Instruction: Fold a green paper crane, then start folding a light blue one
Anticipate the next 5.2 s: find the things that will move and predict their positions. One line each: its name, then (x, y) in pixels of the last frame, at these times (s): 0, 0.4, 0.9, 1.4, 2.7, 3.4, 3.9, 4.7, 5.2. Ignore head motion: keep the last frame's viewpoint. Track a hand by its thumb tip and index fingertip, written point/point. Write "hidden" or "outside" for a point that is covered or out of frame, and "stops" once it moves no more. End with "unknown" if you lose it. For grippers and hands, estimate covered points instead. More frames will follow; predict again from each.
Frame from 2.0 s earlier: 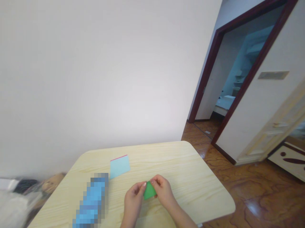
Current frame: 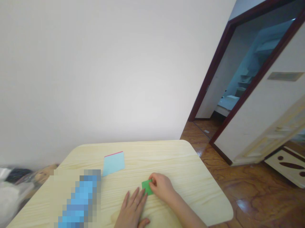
left hand: (147, 218)/(149, 195) (148, 205)/(149, 192) (148, 190)/(150, 184) (147, 190)/(150, 182) (149, 206)/(150, 190) (148, 207)/(152, 189) (149, 208)/(151, 190) (146, 201)/(153, 181) (142, 199)/(153, 183)
right hand: (152, 183)/(149, 182) (153, 185)/(152, 180) (154, 189)/(155, 184) (157, 184)/(159, 182) (155, 185)/(152, 185) (152, 190)/(149, 189) (153, 190)/(150, 191) (159, 190)/(155, 189) (163, 195)/(155, 188)

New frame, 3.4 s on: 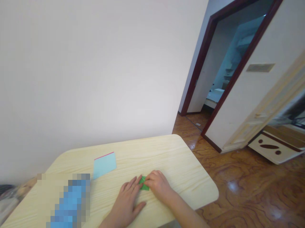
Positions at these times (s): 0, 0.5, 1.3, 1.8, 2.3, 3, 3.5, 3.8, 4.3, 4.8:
left hand: (142, 202)/(145, 184) (143, 203)/(145, 186) (140, 197)/(146, 177) (136, 196)/(147, 179) (136, 194)/(145, 190) (142, 190)/(149, 187) (137, 190)/(143, 187) (136, 190)/(143, 186) (137, 193)/(143, 186) (138, 192)/(145, 186)
right hand: (145, 186)/(143, 185) (147, 186)/(144, 187) (152, 185)/(148, 185) (156, 189)/(149, 184) (155, 184)/(145, 176) (148, 197)/(146, 192) (145, 191)/(144, 191) (145, 186)/(145, 189) (147, 183)/(146, 184) (145, 182)/(145, 182)

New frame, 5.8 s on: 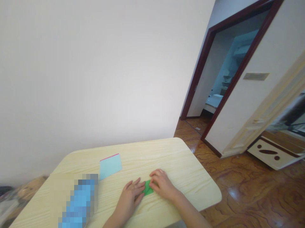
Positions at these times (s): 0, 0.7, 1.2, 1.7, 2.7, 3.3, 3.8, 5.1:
green origami paper: (148, 187) (148, 188) (147, 186) (147, 188) (146, 189) (144, 189) (141, 186) (140, 186)
left hand: (143, 194)/(148, 187) (144, 194)/(148, 189) (145, 197)/(150, 190) (145, 212)/(151, 192) (145, 199)/(148, 195) (141, 196)/(145, 193) (138, 189)/(141, 189) (138, 201)/(140, 189)
right hand: (151, 185)/(150, 185) (151, 186)/(151, 186) (151, 186)/(151, 186) (150, 184)/(150, 180) (153, 195)/(146, 189) (146, 197)/(143, 188) (146, 186)/(144, 187) (144, 181)/(142, 183)

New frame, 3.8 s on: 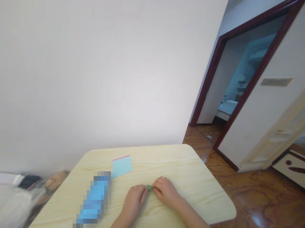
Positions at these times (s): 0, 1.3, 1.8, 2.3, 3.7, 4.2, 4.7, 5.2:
left hand: (147, 191)/(150, 191) (146, 203)/(148, 191) (145, 203)/(148, 189) (144, 204)/(148, 189) (141, 202)/(148, 185) (139, 198)/(147, 185) (142, 188)/(146, 190) (144, 191)/(150, 187)
right hand: (154, 189)/(152, 190) (152, 185)/(150, 186) (151, 189)/(148, 190) (150, 189)/(148, 191) (152, 192)/(148, 191) (161, 193)/(153, 187) (153, 187)/(149, 188) (153, 188)/(150, 188)

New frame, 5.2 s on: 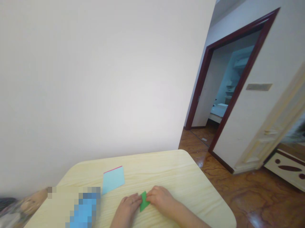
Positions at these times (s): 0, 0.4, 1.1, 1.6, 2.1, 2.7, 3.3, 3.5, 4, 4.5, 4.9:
left hand: (138, 207)/(145, 202) (141, 208)/(146, 201) (141, 208)/(144, 204) (141, 208)/(144, 203) (141, 208)/(144, 203) (141, 209)/(145, 203) (140, 227)/(146, 206) outside/(146, 207) outside/(142, 209) outside/(144, 211) (142, 227)/(144, 208)
right hand: (148, 202)/(145, 203) (147, 202)/(146, 203) (149, 201)/(150, 201) (146, 199)/(146, 200) (146, 200)/(146, 199) (146, 199)/(147, 200) (147, 199)/(147, 196) (149, 195)/(148, 194) (144, 195)/(145, 190) (143, 194)/(144, 188) (140, 194)/(144, 185)

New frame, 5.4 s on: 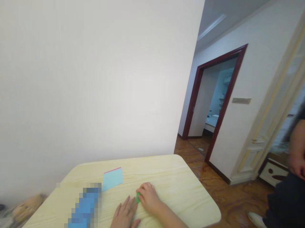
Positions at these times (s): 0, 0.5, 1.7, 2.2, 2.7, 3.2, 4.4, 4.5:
green origami paper: (138, 198) (141, 196) (141, 187) (141, 187) (141, 186) (140, 185) (138, 185) (137, 185)
left hand: (137, 219)/(139, 204) (133, 192)/(134, 183) (140, 184)/(141, 185) (140, 184)/(141, 185) (141, 188)/(138, 192) (137, 188)/(137, 185) (134, 185)/(134, 185) (134, 185)/(134, 185)
right hand: (139, 197)/(136, 193) (147, 187)/(144, 186) (146, 193)/(142, 187) (147, 187)/(143, 186) (146, 186)/(145, 189) (145, 187)/(143, 189) (143, 182)/(142, 176) (141, 186)/(140, 176)

